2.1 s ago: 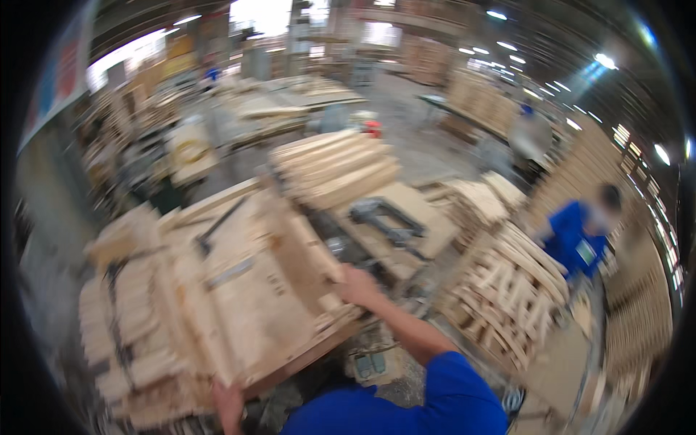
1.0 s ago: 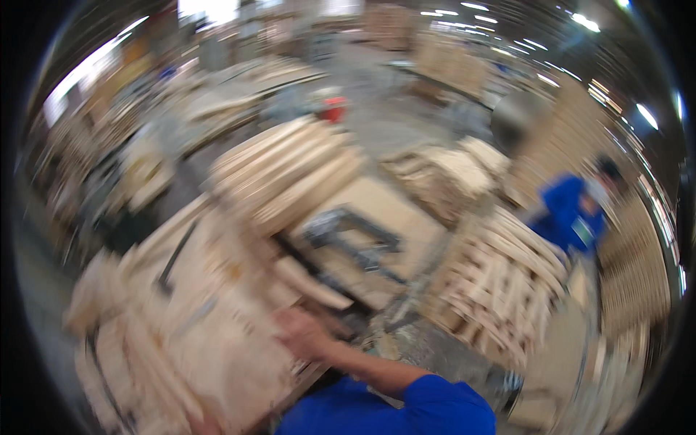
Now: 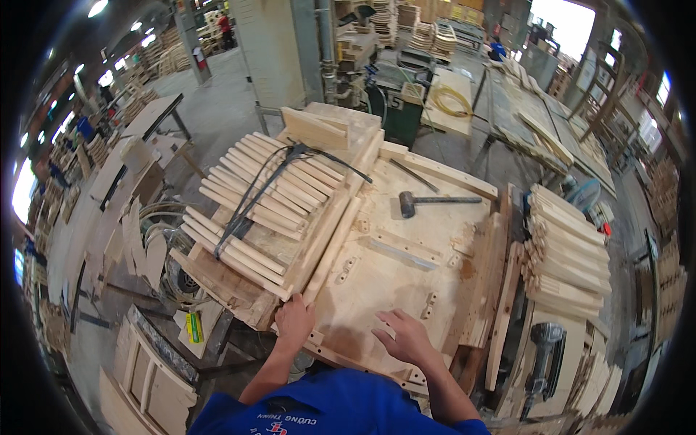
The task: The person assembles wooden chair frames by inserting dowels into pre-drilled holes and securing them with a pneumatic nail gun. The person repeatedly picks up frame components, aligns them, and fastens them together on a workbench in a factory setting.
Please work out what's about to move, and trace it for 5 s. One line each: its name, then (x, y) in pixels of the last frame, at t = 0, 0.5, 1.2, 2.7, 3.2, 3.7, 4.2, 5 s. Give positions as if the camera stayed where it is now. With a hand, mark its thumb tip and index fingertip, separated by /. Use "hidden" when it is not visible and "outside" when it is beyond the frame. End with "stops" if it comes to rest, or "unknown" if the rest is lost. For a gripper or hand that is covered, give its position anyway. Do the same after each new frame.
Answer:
curved wooden side rail with holes: (333, 249) (334, 251) (333, 254) (310, 255) (325, 255) stops
round wooden dowel: hidden (256, 211) (335, 260) (394, 290) stops
flat wooden slat with tenons: hidden hidden hidden (560, 298) (571, 298) (479, 293) (423, 252) (412, 242)
left hand: (312, 306)/(298, 304) (306, 312)/(297, 310) (306, 313)/(295, 311) (286, 313)/(279, 301) (345, 317)/(345, 304) (453, 306)/(460, 266) (423, 251)/(428, 259) (412, 238)/(413, 229)
right hand: (376, 332)/(379, 316) (285, 231)/(287, 218) (388, 303)/(382, 284) (397, 291)/(400, 276) (543, 296)/(548, 285) (487, 301)/(487, 262) (438, 279)/(445, 250) (419, 256)/(421, 237)

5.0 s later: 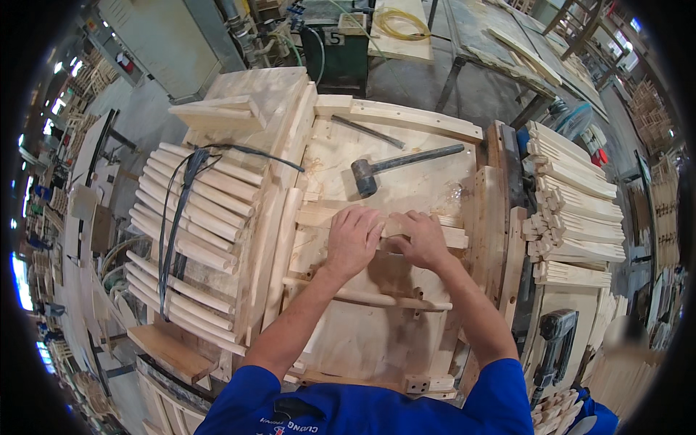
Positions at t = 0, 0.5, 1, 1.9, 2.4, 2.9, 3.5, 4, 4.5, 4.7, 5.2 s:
curved wooden side rail with holes: (513, 272) (513, 272) (495, 304) (460, 290) (459, 290) (459, 291) stops
left hand: (379, 225)/(377, 212) (375, 223)/(375, 211) (417, 287)/(419, 273) (430, 306)/(432, 295) (430, 306)/(431, 295) (431, 308)/(432, 296) (428, 244)/(431, 220) (430, 243)/(430, 218) (400, 254)/(397, 213) (402, 252)/(397, 211) (398, 250)/(387, 210)
right hand: (394, 240)/(392, 215) (467, 312)/(485, 293) (467, 360)/(467, 350) (436, 349)/(450, 352) (436, 349)/(449, 351) (433, 352)/(448, 353) (433, 354)/(448, 351) (434, 355)/(449, 351) (440, 353)/(449, 357) stops

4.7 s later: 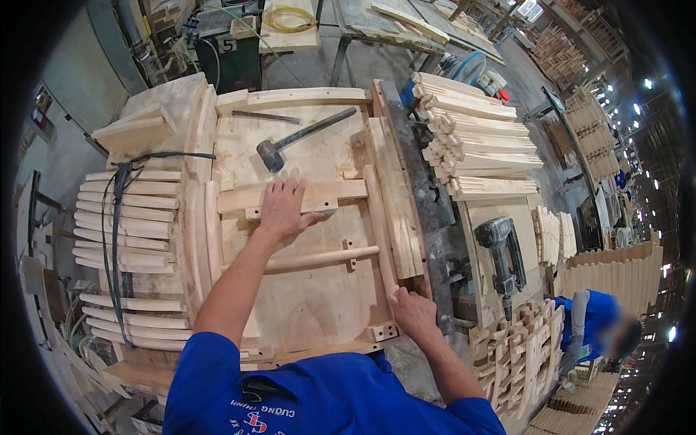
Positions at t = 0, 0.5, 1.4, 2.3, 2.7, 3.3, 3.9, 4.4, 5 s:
curved wooden side rail with holes: (213, 245) (213, 245) (213, 245) (213, 245) (213, 245) (213, 245) (213, 245) (213, 245) (210, 264)
pneumatic nail gun: (500, 256) (500, 256) (504, 249) (383, 284) (381, 281) (273, 281) (258, 270) (277, 282) (492, 257)
left hand: (320, 214)/(304, 178) (315, 213)/(295, 180) (314, 209)/(294, 177) (344, 280)/(356, 283) (343, 277)/(354, 281) (254, 301)/(270, 296) (242, 294)/(257, 287) (254, 298)/(266, 295) (261, 329)/(242, 308)
right hand: (389, 298)/(402, 301) (392, 302)/(404, 301) (496, 257)/(513, 235) (370, 313)/(388, 291) (367, 311)/(385, 292) (298, 316)/(269, 288) (286, 306)/(268, 280) (289, 319)/(274, 292) (484, 266)/(500, 260)

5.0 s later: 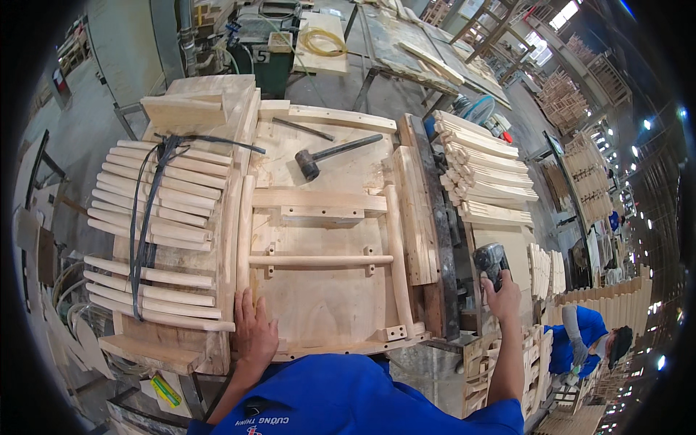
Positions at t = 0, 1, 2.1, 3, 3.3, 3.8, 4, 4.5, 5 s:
curved wooden side rail with holes: (244, 250) (256, 236) hidden outside outside outside outside outside outside
curved wooden side rail with holes: (397, 259) (433, 238) (171, 414) (152, 422) (163, 425) (155, 416) (158, 416) (157, 411) (161, 422)
round wooden dowel: (321, 260) (345, 243) outside outside outside outside outside outside outside
flat wooden slat with tenons: (319, 200) (344, 174) outside outside outside outside outside outside outside
left hand: (275, 324)/(261, 301) (266, 309)/(265, 276) unknown
right hand: (484, 281)/(498, 277) (424, 297)/(435, 283) outside/(143, 411) outside/(148, 427) outside/(168, 430) (175, 431)/(172, 425) (180, 431)/(173, 424) (177, 428)/(165, 418) outside/(180, 425)

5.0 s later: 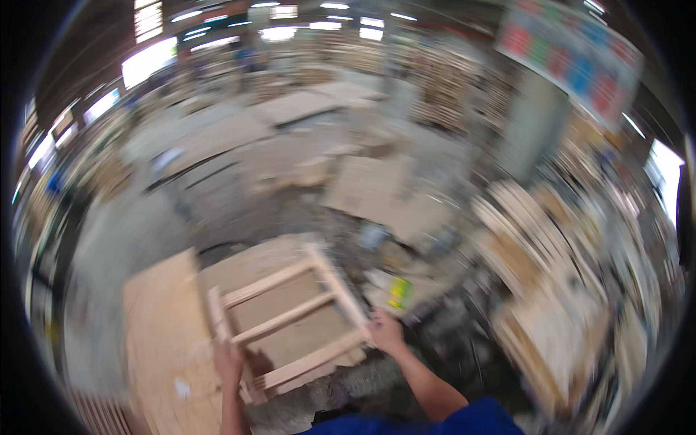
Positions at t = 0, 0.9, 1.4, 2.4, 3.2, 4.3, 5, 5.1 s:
curved wooden side rail with holes: (228, 343) (261, 320) (283, 305) stops
curved wooden side rail with holes: (340, 294) (311, 317) (295, 329) stops
round wooden dowel: (283, 320) hidden hidden hidden (316, 332) stops
curved wooden side rail with holes: hidden hidden hidden (522, 286) (516, 285) (516, 286) (508, 288) (504, 289)
curved wooden side rail with holes: hidden hidden hidden (596, 359) (611, 330) stops
round wooden dowel: hidden hidden hidden (496, 238) (496, 240) (550, 324) (543, 323) (545, 322)
left hand: (234, 344)/(220, 335) outside outside (515, 314)/(507, 306) (505, 313)/(501, 309) (504, 314)/(502, 308) (500, 311)/(499, 302) (499, 311)/(497, 300)

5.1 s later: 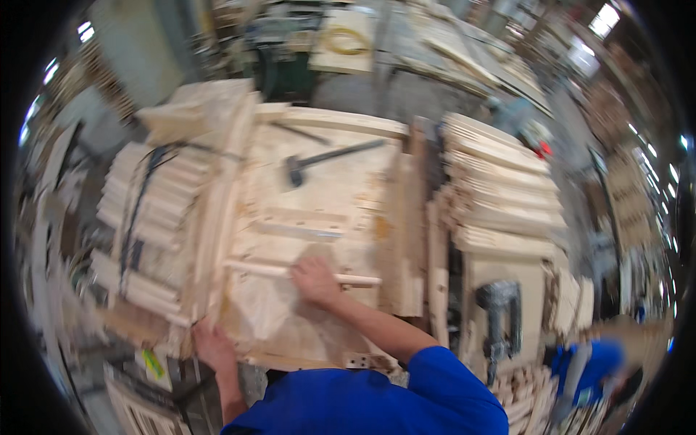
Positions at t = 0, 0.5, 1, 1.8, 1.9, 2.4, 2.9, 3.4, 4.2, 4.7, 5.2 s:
curved wooden side rail with holes: (437, 272) (437, 272) (437, 272) (437, 272) (437, 272) (437, 272) (434, 270) (410, 288) (385, 273) stops
flat wooden slat with tenons: hidden (511, 200) (324, 274) (314, 209) (314, 209) (308, 213) (311, 212) stops
left hand: (216, 325)/(203, 316) (258, 323)/(247, 309) (356, 273)/(352, 244) (289, 203)/(303, 212) (290, 203)/(304, 213) (311, 211)/(307, 201) (329, 231)/(322, 214) (361, 288)/(360, 274) (362, 286)/(360, 273) (362, 287)/(361, 274) (361, 231)/(362, 210)
right hand: (293, 281)/(294, 272) (466, 192)/(476, 182) (279, 320)/(252, 289) (334, 221)/(326, 194) (333, 221)/(326, 194) (315, 223)/(316, 205) (427, 329)/(449, 313) (396, 336)/(399, 333) (376, 322)/(391, 324) stops

